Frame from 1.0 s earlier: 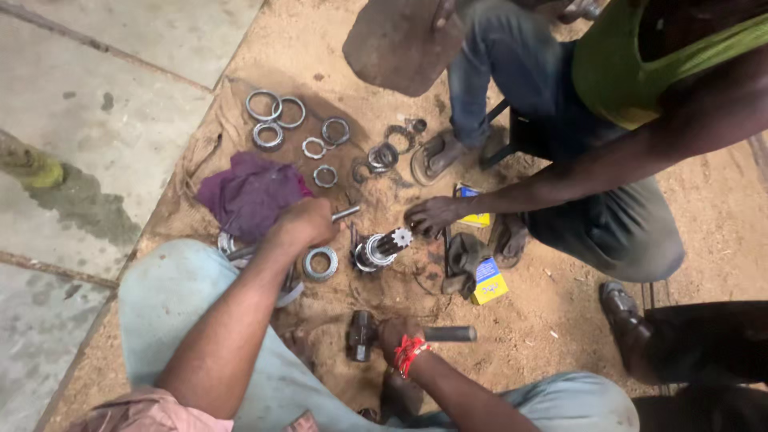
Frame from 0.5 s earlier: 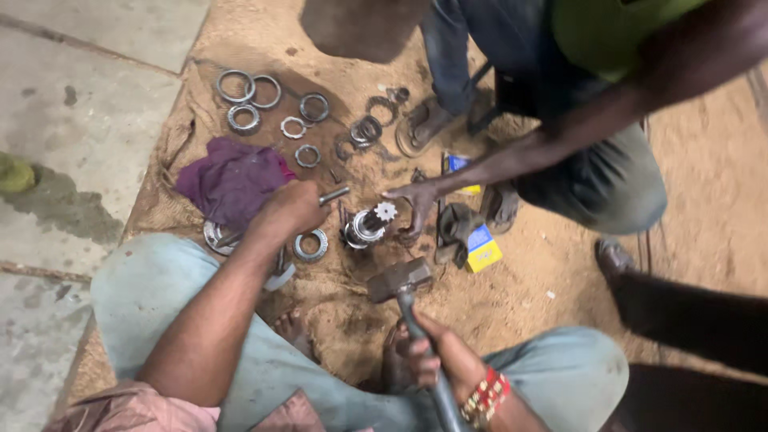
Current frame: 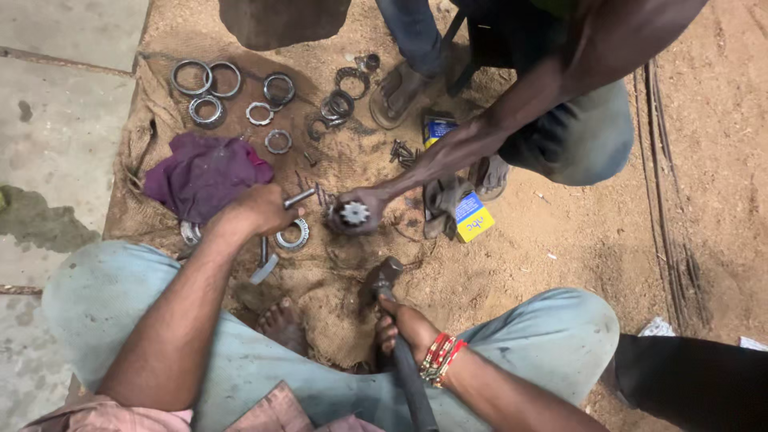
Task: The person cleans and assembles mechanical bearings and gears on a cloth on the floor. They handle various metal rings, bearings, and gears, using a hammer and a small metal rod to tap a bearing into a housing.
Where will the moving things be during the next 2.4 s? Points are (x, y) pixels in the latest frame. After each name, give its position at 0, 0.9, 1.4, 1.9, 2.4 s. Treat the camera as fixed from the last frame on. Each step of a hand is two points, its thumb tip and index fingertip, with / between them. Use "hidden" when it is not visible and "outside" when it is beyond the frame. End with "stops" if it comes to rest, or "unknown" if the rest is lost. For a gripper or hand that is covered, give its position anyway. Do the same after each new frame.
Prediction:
short steel rod: (295, 199) (273, 189) (277, 192) (278, 191) (267, 163)
left hand: (302, 214)/(281, 217) (282, 203)/(258, 214) (288, 205)/(263, 219) (287, 204)/(265, 216) (280, 171)/(257, 173)

